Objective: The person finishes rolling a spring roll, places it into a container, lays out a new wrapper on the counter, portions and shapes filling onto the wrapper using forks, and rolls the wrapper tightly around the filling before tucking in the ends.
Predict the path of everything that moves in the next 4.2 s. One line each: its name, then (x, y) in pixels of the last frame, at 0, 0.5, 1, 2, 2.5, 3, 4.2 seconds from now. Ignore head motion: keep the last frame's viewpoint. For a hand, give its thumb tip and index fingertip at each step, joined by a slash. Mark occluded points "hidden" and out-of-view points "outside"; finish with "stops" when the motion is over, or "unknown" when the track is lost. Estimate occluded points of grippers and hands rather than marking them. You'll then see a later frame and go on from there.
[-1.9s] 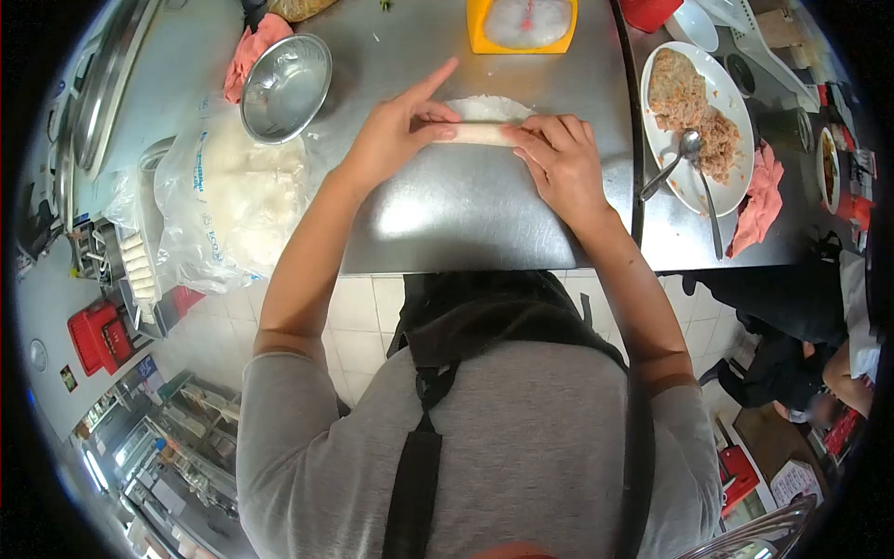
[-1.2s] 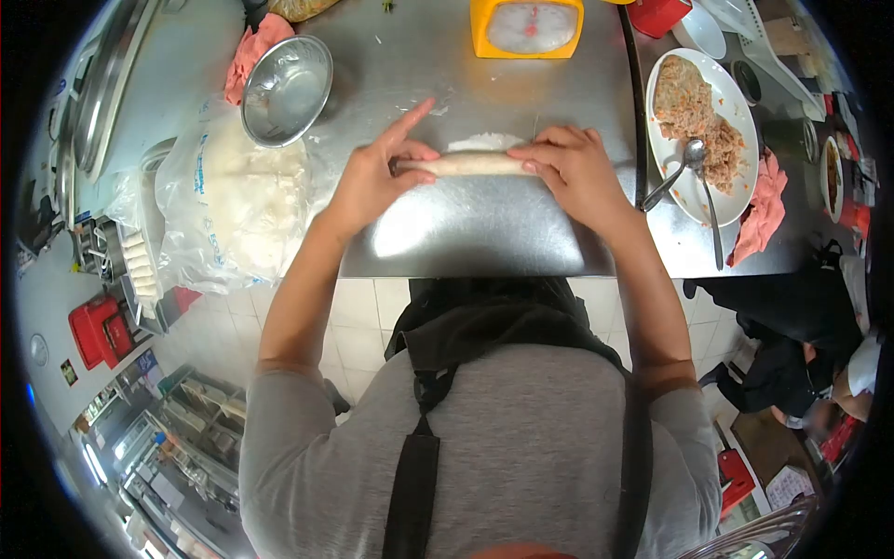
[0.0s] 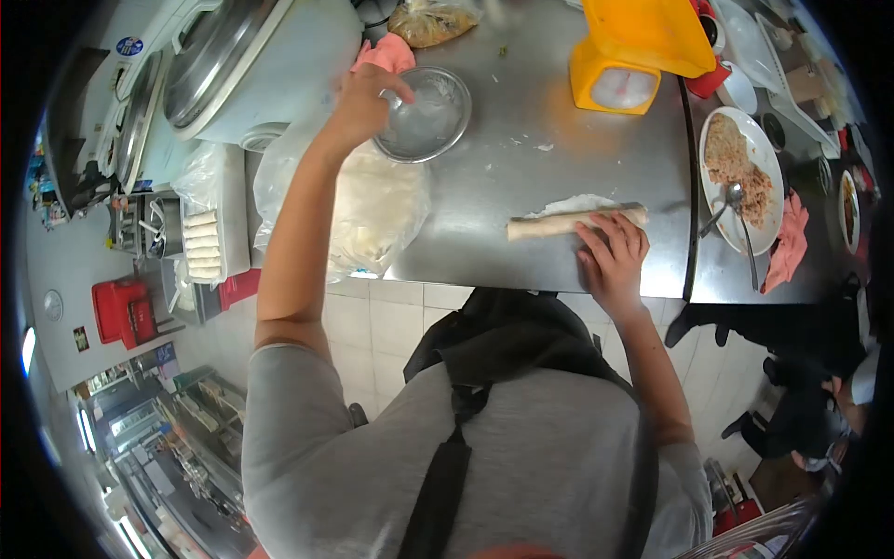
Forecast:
spring roll: (576, 221) (585, 221) (584, 222) (577, 225) (581, 225) (575, 208) (570, 241)
left hand: (379, 112)/(405, 104) (550, 203)/(592, 204) (558, 200)/(604, 206) (549, 196)/(599, 201) (551, 244)/(570, 215) (546, 204)/(563, 171) (519, 259)/(522, 197)
right hand: (583, 254)/(580, 226) (583, 255)/(583, 228) (586, 254)/(583, 229) (601, 242)/(600, 224) (602, 239)/(602, 222) (616, 193)/(612, 186) (545, 288)/(553, 233)

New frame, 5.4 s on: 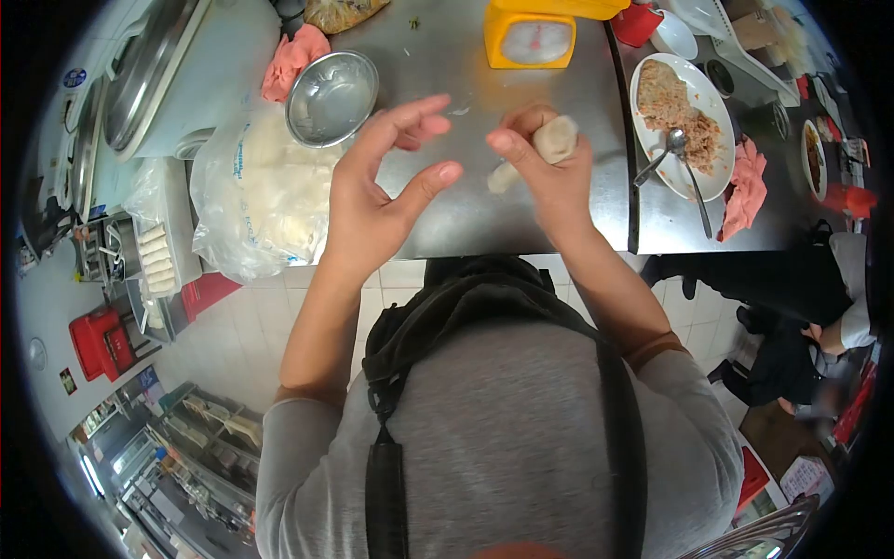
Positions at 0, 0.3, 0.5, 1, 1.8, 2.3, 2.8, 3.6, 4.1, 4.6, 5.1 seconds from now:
spring roll: (535, 154) (511, 159) (504, 157) (501, 158) (555, 153) (492, 162) (498, 177) (507, 182) (516, 188) (504, 200) (514, 196)
left hand: (459, 172)/(437, 99) (480, 170)/(499, 156) (472, 177)/(503, 162) (462, 180)/(486, 163) (520, 192)/(536, 137) (478, 132)/(543, 79) (468, 183)/(465, 165) (457, 202)/(483, 177) (475, 214)/(505, 177) (491, 220)/(498, 198) (476, 190)/(494, 184)
right hand: (481, 139)/(504, 145) (449, 159)/(478, 155) (446, 159)/(471, 152) (439, 159)/(463, 152) (639, 114)/(587, 137) (454, 227)/(448, 200) (440, 190)/(474, 190) (456, 193)/(486, 189) (452, 201)/(483, 197) (445, 218)/(448, 197) (452, 215)/(462, 197)

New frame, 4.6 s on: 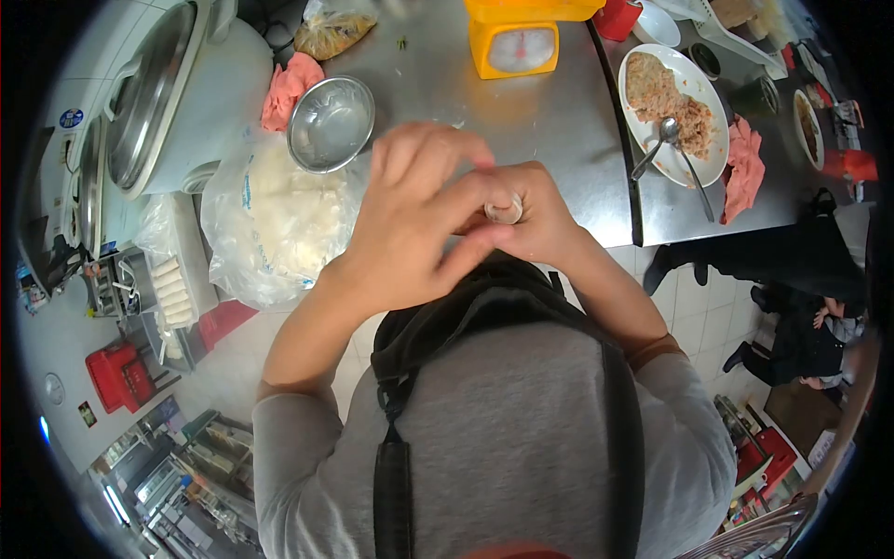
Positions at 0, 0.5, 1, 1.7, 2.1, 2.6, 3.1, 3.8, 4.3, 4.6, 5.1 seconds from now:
spring roll: (503, 210) (513, 205) (547, 184) (459, 209) (461, 208) (438, 202) (428, 201) (435, 198) (439, 200) (433, 203) (439, 193)
left hand: (493, 230)/(497, 209) (476, 203)/(492, 196) (540, 235)/(537, 174) (498, 223)/(498, 196) (405, 154)/(375, 125) (359, 153)/(344, 131) (431, 230)/(446, 187) (429, 215)/(427, 186) (457, 212)/(452, 188) (468, 206)/(457, 182) (466, 209)/(463, 196)
right hand: (450, 232)/(451, 212) (456, 229)/(464, 210) (534, 151)/(534, 147) (512, 216)/(509, 180) (511, 211)/(511, 174) (476, 199)/(470, 172) (458, 199)/(452, 174) (459, 206)/(450, 180) (464, 201)/(456, 177) (468, 197)/(462, 173) (479, 187)/(480, 159)

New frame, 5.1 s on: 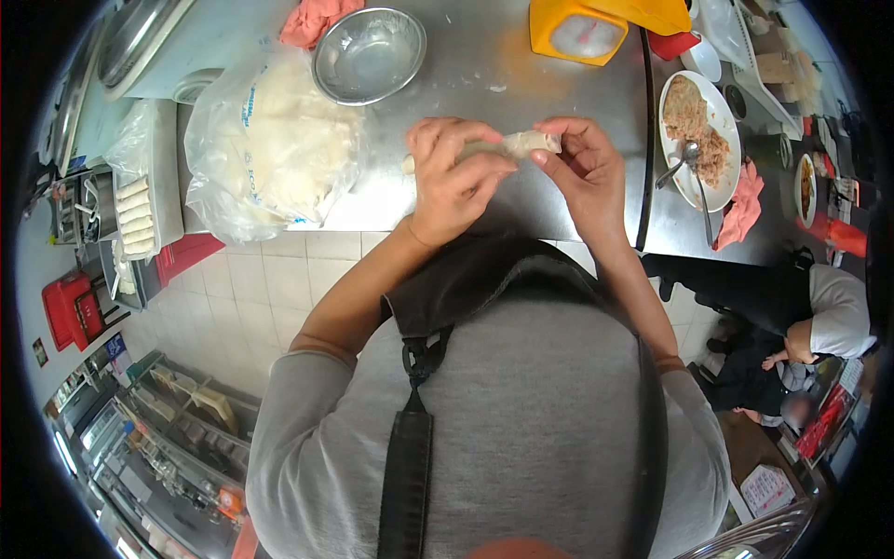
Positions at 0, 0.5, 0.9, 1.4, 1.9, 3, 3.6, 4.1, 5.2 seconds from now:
spring roll: (485, 150) (485, 154) (488, 157) (502, 171) (483, 163) (477, 192) (102, 197) (132, 176) (130, 181)
left hand: (506, 174)/(511, 159) (513, 168)/(526, 145) (515, 176)/(515, 160) (460, 188)/(468, 135) (433, 172)/(451, 129) (443, 227)/(475, 163) (103, 210)/(106, 190) (133, 184)/(139, 166) (121, 186)/(123, 172)
right hand: (531, 154)/(541, 126) (534, 159)/(543, 135) (542, 160)/(554, 138) (556, 169)/(560, 146) (536, 180)/(538, 166) (516, 212)/(510, 162) (179, 238)/(173, 192) (202, 235)/(197, 207) (149, 172)/(142, 167)

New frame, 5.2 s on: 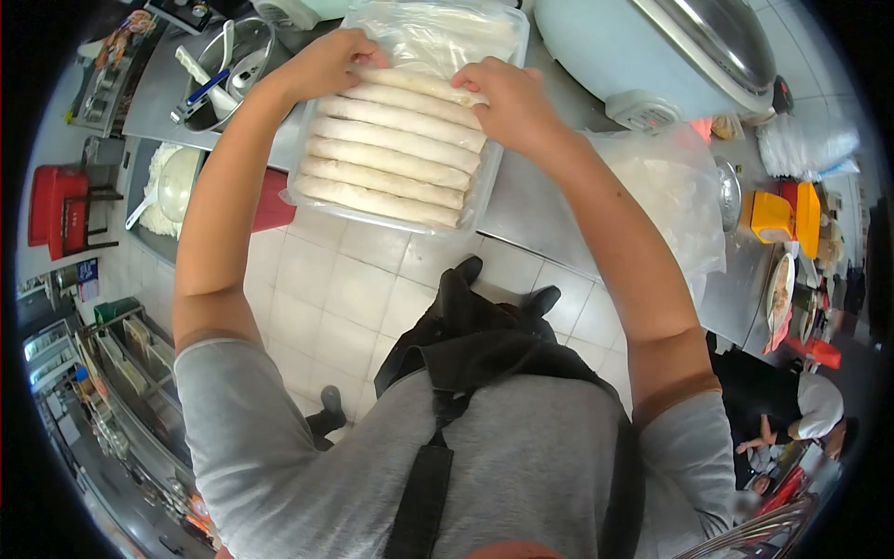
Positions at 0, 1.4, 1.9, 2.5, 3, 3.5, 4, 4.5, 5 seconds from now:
round white wrapper: hidden (625, 250) (681, 230) (782, 273) (733, 274) (730, 273) (737, 272) (763, 292) (760, 279)
left hand: (350, 73)/(377, 57) (623, 283)/(635, 244) (686, 255)/(702, 235) (789, 276)/(803, 283) (710, 309)/(717, 306) (726, 310)/(735, 307) (748, 299)/(755, 298) (775, 290)/(782, 270) (744, 280)/(755, 285)
right hand: (481, 106)/(461, 86) (656, 266)/(659, 251) (711, 258)/(705, 247) (796, 304)/(802, 295) (746, 317)/(747, 315) (751, 282)/(756, 272) (758, 257)/(758, 251) (790, 306)/(804, 285) (762, 321)/(775, 310)

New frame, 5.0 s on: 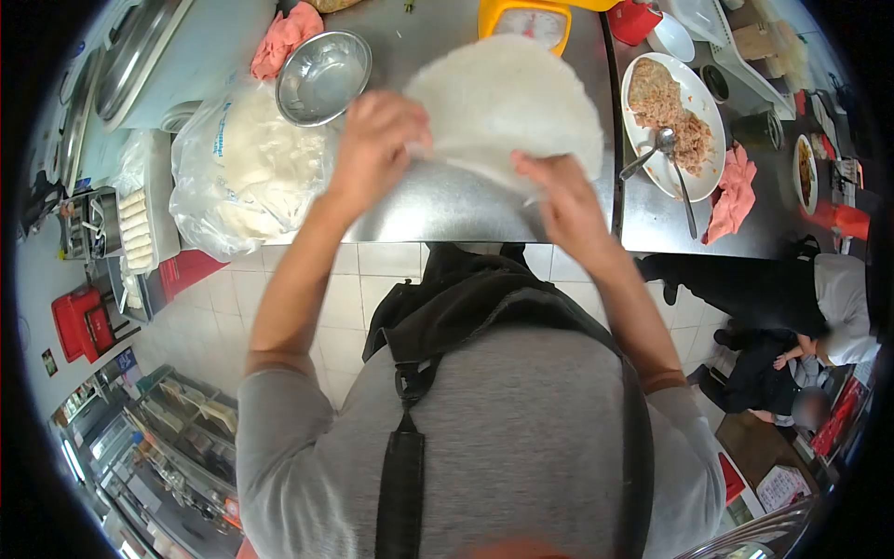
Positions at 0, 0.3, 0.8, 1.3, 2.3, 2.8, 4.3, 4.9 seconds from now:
round white wrapper: (503, 116) (483, 163) stops
metal spoon: (651, 151) (651, 151) (651, 151) (662, 149) (666, 151) (671, 137) (663, 152) (645, 127)
metal fork: (684, 191) (684, 191) (684, 191) (687, 184) (731, 187) (728, 182) (705, 194) (693, 201)
left hand: (398, 146)/(421, 139) (394, 196)/(412, 193) (412, 173)/(426, 164) (657, 166)/(642, 151) (642, 163)/(661, 152) (640, 147)/(663, 138) (636, 159)/(655, 148) (619, 147)/(637, 127)
right hand: (540, 189)/(512, 154) (512, 234)/(478, 211) (584, 220)/(583, 200) (695, 201)/(699, 198) (750, 213)/(747, 200) (748, 210)/(747, 196) (727, 211)/(723, 203) (718, 220)/(711, 209)

